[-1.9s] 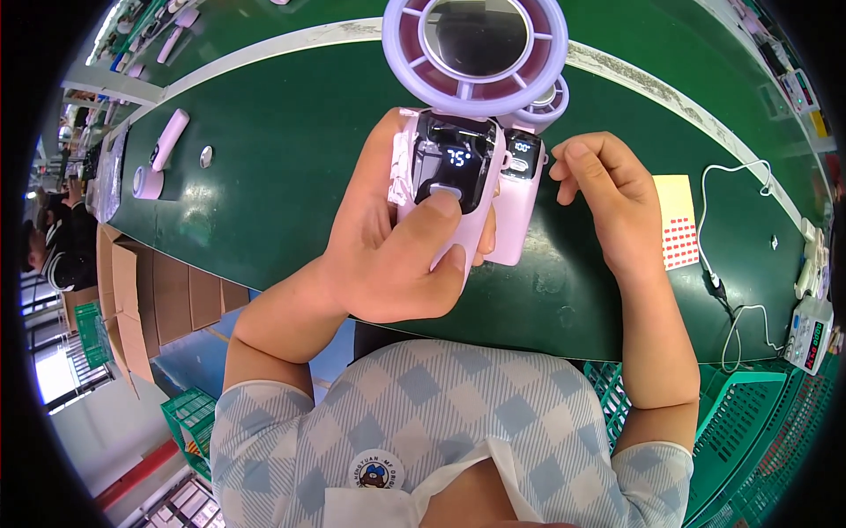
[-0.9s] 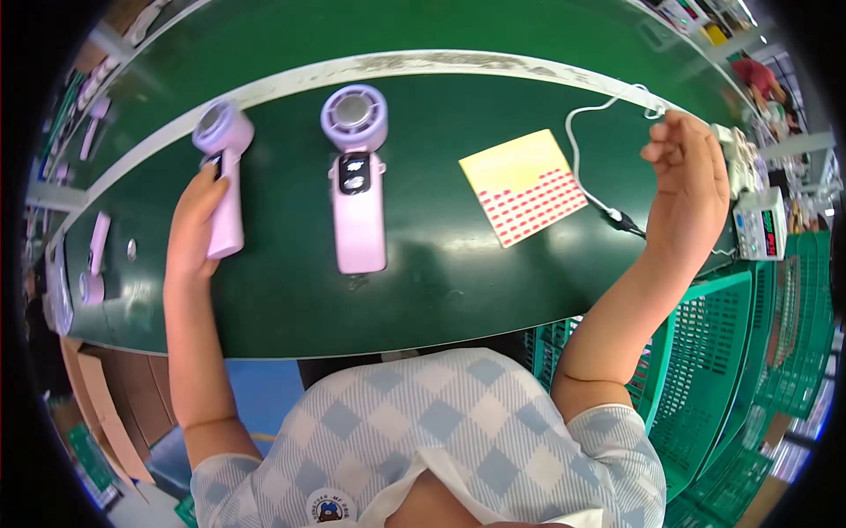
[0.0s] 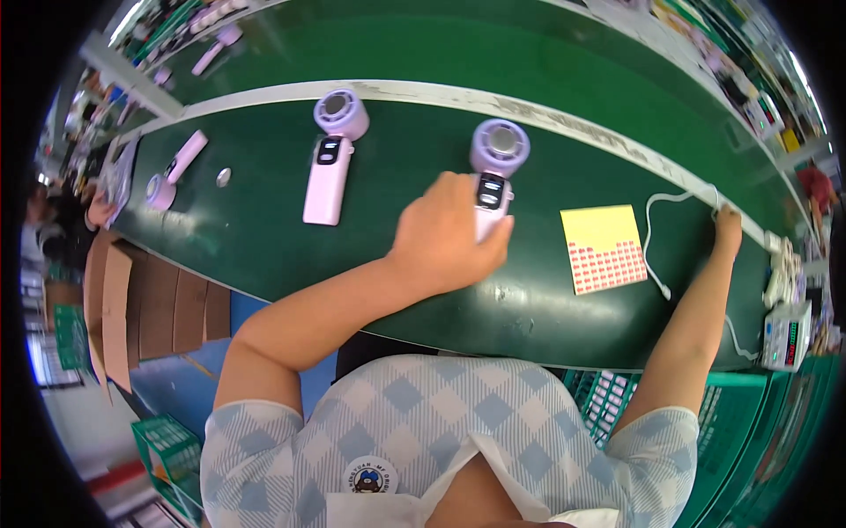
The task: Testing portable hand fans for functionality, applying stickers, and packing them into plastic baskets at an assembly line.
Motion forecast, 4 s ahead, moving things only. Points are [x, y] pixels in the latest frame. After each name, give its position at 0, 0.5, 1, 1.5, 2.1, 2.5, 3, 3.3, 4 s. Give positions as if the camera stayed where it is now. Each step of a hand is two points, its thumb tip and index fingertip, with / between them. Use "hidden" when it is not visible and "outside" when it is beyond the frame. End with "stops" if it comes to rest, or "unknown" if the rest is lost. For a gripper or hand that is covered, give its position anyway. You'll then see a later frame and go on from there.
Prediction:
lilac handheld fan: [493, 187] [489, 149] [528, 163] [647, 198] [561, 181] [583, 208] hidden hidden [162, 86]
white charging cable: [649, 218] [639, 207] [611, 190] [608, 199] [605, 209] [603, 215] [621, 242] [666, 238] [616, 216]
left hand: [485, 220]/[468, 197] [491, 202]/[493, 174] [479, 214]/[518, 139] [552, 252]/[564, 175] [530, 240]/[544, 177] [501, 305]/[568, 196] unknown
right hand: [719, 204]/[721, 213] [731, 202]/[728, 197] [679, 64]/[613, 2] unknown

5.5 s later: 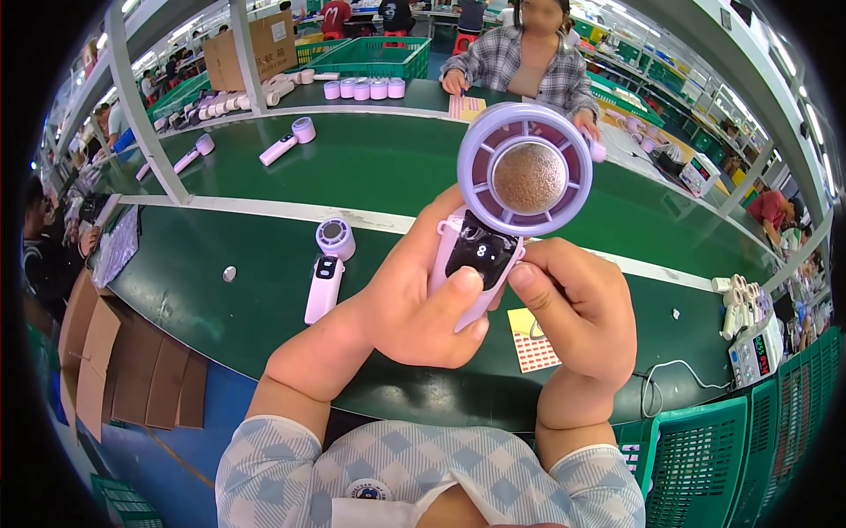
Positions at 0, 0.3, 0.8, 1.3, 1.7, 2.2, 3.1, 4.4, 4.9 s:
lilac handheld fan: [326, 269] [326, 269] [326, 269] [326, 269] [326, 269] [326, 269] [412, 287] [461, 302] [486, 301]
lilac handheld fan: [492, 231] [491, 235] [217, 358] [166, 464] [450, 171] [456, 165] [471, 176] stops
white charging cable: [534, 330] [540, 330] [562, 338] [550, 333] [572, 378] [550, 332] [502, 324] [484, 327] [484, 327]
left hand: [477, 305]/[497, 208] [481, 296]/[484, 179] [256, 333]/[264, 237] [205, 465]/[122, 359] [446, 177]/[442, 168] [455, 183]/[444, 177] [401, 318]/[394, 293] [437, 326]/[446, 305] [454, 321]/[471, 301]
right hand: [517, 277]/[516, 289] [522, 277]/[519, 279] [574, 291]/[570, 280] [574, 359]/[566, 325] [573, 441]/[572, 417] [535, 418]/[534, 401] [404, 396]/[402, 392] [534, 362]/[533, 351] [537, 359]/[535, 346]

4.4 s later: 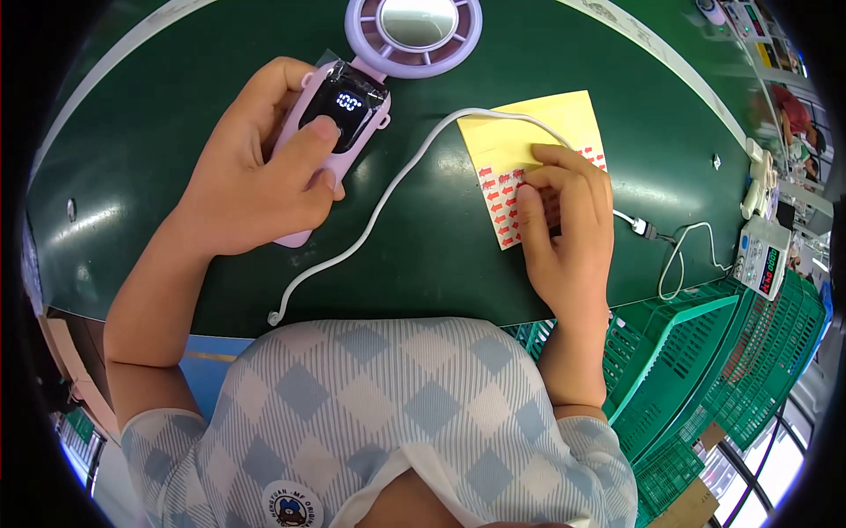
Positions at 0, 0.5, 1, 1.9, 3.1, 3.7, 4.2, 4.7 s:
lilac handheld fan: [350, 108] [430, 99] [515, 95] [512, 123] [513, 119] [507, 102] [500, 81] [483, 82]
small red arrow sticker: hidden hidden hidden hidden [525, 173] [539, 157] [505, 156] [473, 156]
left hand: [323, 154]/[338, 101] [353, 142]/[395, 83] [479, 117]/[481, 67] [444, 152]/[481, 102] [452, 146]/[487, 101] [460, 134]/[475, 88] [449, 133]/[480, 45] [449, 135]/[464, 80]
right hand: [529, 198]/[530, 179] [535, 193]/[534, 170] [528, 197]/[528, 173] [537, 193]/[530, 171] [536, 187]/[536, 176] [554, 170]/[557, 164] [526, 170]/[533, 164] [475, 182]/[491, 176]

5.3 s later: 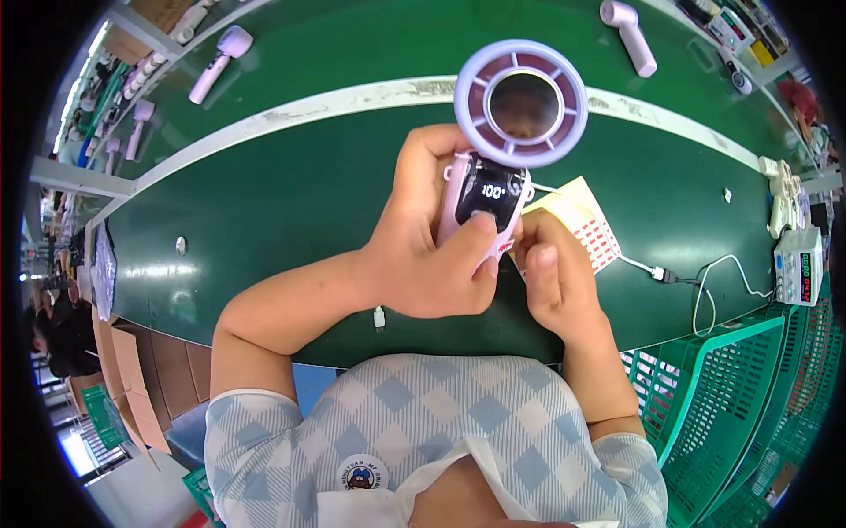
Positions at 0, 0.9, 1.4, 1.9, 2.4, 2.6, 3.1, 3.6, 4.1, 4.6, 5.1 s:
lilac handheld fan: [494, 178] [749, 356] [720, 370] [709, 375] [688, 338] [680, 338] [700, 348] hidden hidden hidden hidden
lilac handheld fan: hidden hidden hidden hidden hidden hidden hidden outside outside outside [131, 246]
white charging cable: [549, 190] [549, 190] [549, 190] [549, 190] [549, 190] [549, 190] [549, 190] [549, 190] [506, 187] stops
small red arrow sticker: [506, 246] [751, 415] hidden hidden hidden hidden hidden hidden hidden hidden hidden
left hand: [470, 224]/[476, 137] [598, 359]/[634, 327] [620, 331]/[648, 322] [603, 340]/[645, 316] [610, 338]/[644, 313] [610, 338]/[643, 313] [624, 341]/[652, 316] [590, 311]/[590, 303] [313, 178]/[316, 170] [360, 110]/[352, 98] [184, 187]/[177, 189]
right hand: [510, 248]/[513, 242] [708, 453]/[717, 418] unknown

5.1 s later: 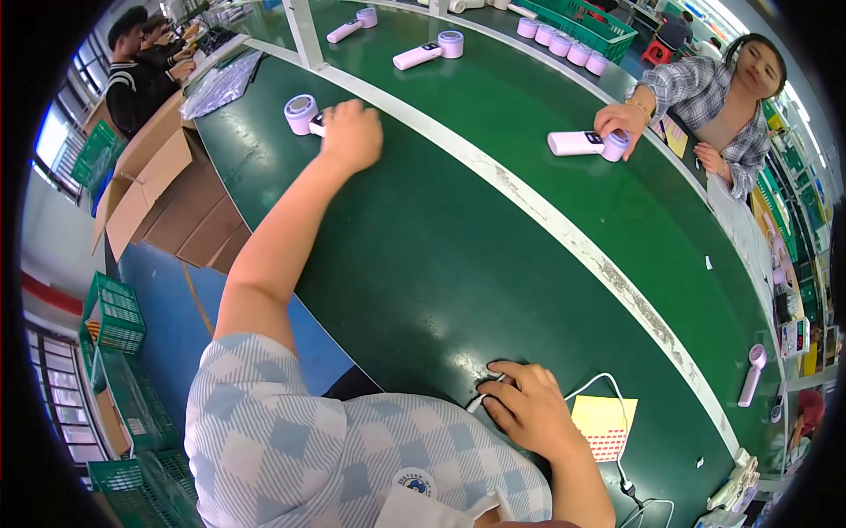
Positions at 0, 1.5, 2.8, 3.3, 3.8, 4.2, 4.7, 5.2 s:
lilac handheld fan: [321, 124] [241, 111] [241, 111] hidden hidden hidden hidden hidden
lilac handheld fan: [430, 51] [494, 63] [554, 355] [549, 361] [548, 354] [545, 343] [522, 305] [516, 296]
lilac handheld fan: [352, 25] [352, 25] [352, 25] [352, 25] [352, 25] [352, 25] [352, 25] [425, 40]
white charging cable: [605, 376] [610, 373] [545, 436] [543, 438] [544, 437] [544, 433] [551, 434] [565, 452]
left hand: [377, 125]/[368, 119] [496, 80]/[499, 77] [510, 373]/[557, 329] [505, 378]/[553, 331] [506, 373]/[555, 323] [516, 350]/[544, 324] [512, 307]/[505, 284] [411, 54]/[402, 43]
right hand: [490, 403]/[486, 390] [493, 380]/[493, 370] [586, 372]/[571, 368] [591, 371]/[577, 367] [589, 371]/[575, 367] [598, 365]/[585, 360] [596, 363]/[585, 361] [578, 382]/[572, 380]

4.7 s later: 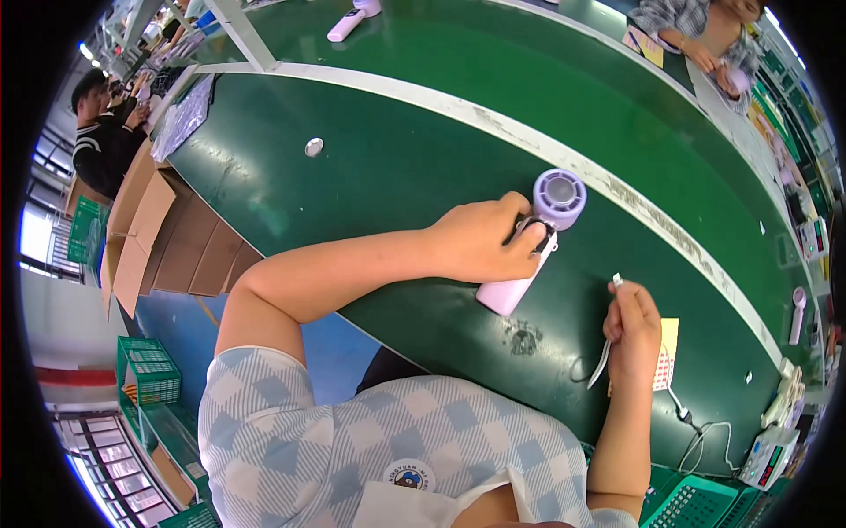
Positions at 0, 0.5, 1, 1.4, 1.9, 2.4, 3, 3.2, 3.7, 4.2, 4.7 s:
lilac handheld fan: [534, 240] [525, 232] [525, 232] [525, 232] [525, 232] [525, 232] [525, 232] [525, 232] [532, 227] [675, 300] [687, 393]
lilac handheld fan: [354, 17] [369, 12] [403, 4] [469, 126] [490, 170] [471, 164] [473, 174] [471, 178] [471, 208] stops
white charging cable: [596, 372] [612, 380] [602, 376] [599, 379] [598, 385] [599, 380] [596, 381] [594, 383] [598, 388] [710, 330] [810, 319]
left hand: [525, 245]/[512, 224] [359, 29]/[347, 21] [411, 43]/[416, 35] [459, 190]/[473, 161] [467, 219]/[482, 157] [457, 213]/[470, 161] [459, 212]/[468, 162] [456, 209]/[462, 173] [509, 265]/[488, 238] [599, 339]/[601, 266] [639, 346]/[684, 260]
right hand: [626, 287]/[614, 288] [612, 312]/[606, 310] [596, 299]/[592, 302] [599, 299]/[593, 299] [597, 305]/[592, 302] [618, 298]/[609, 292] [620, 303]/[609, 294] [616, 304]/[605, 295] [615, 300]/[601, 298] [787, 295]/[769, 226] unknown

